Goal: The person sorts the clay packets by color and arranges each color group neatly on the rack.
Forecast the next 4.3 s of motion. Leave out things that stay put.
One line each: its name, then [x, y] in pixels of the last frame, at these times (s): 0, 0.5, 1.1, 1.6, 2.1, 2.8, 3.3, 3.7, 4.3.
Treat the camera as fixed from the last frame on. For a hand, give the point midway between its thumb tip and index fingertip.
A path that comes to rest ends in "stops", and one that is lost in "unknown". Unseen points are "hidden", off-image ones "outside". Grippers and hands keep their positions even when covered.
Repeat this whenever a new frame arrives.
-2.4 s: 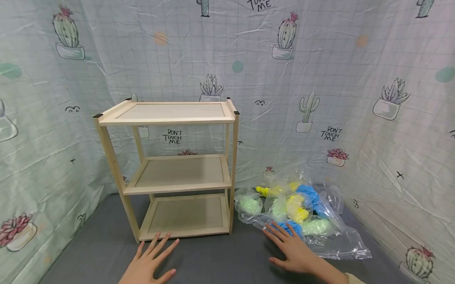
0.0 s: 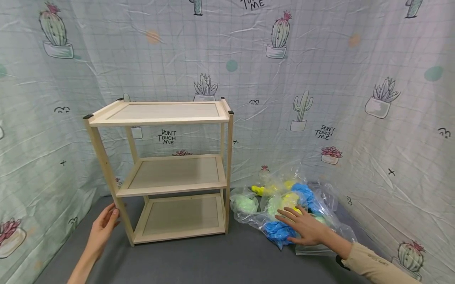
blue clay packet in clear bag: [279, 232] [279, 232] [278, 234] [279, 231] [283, 217] [282, 159] [275, 120] [256, 97] [218, 98]
right hand: [280, 229] [280, 234] [278, 235] [277, 232] [281, 219] [280, 161] [273, 122] [252, 101] [212, 100]

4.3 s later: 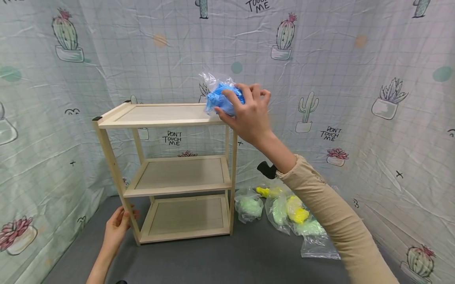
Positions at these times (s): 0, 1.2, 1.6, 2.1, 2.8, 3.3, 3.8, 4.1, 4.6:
blue clay packet in clear bag: [224, 99] [209, 109] [197, 109] [174, 109] [148, 110] [138, 110] stops
right hand: [218, 101] [214, 119] [208, 119] [187, 122] [160, 124] [149, 125] [156, 126] [179, 136] [225, 162]

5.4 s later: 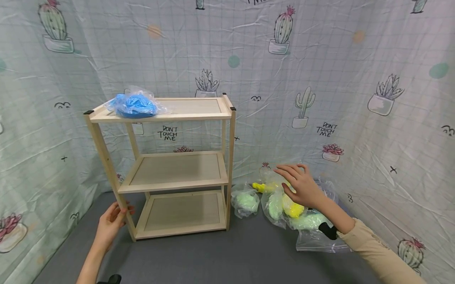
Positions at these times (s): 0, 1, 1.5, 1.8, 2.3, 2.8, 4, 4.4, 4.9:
blue clay in large zip bag: [306, 189] [306, 189] [306, 189] [304, 190] [305, 190] [306, 191] [324, 190] [324, 186] [320, 173]
right hand: [276, 177] [307, 185] [305, 190] [303, 192] [303, 194] [304, 194] [320, 189] [317, 186] [312, 172]

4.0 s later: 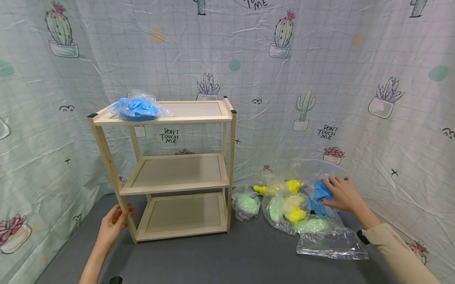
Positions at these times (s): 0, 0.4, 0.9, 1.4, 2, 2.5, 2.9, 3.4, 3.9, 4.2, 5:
blue clay in large zip bag: [322, 191] [321, 187] [313, 174] [300, 157] [285, 128] [265, 101] [241, 95] [222, 103] [210, 106] [204, 106] [185, 107]
right hand: [321, 192] [318, 188] [312, 175] [301, 158] [286, 128] [265, 103] [241, 97] [219, 104] [209, 108] [204, 107] [190, 117]

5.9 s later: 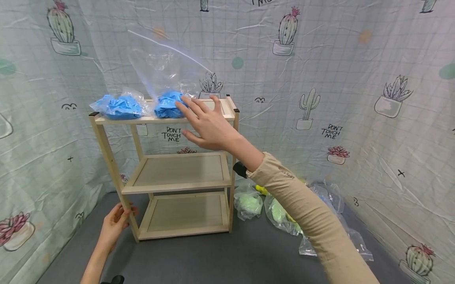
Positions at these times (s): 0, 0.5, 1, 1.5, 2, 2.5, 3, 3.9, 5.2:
right hand: [176, 117] [193, 122] [232, 138] [275, 155] [310, 174] [321, 183] [322, 196] [316, 208] [318, 209]

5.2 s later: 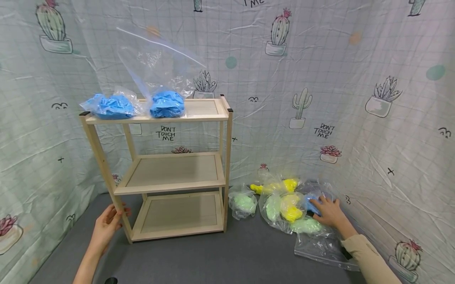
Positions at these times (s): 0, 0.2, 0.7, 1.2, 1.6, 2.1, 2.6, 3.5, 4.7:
pale blue clay in small bag: [311, 203] [313, 202] [320, 198] [323, 190] [316, 178] [303, 161] [289, 144] [247, 94] [202, 90]
right hand: [311, 207] [312, 207] [319, 202] [321, 194] [315, 182] [302, 165] [290, 147] [248, 98] [191, 90]

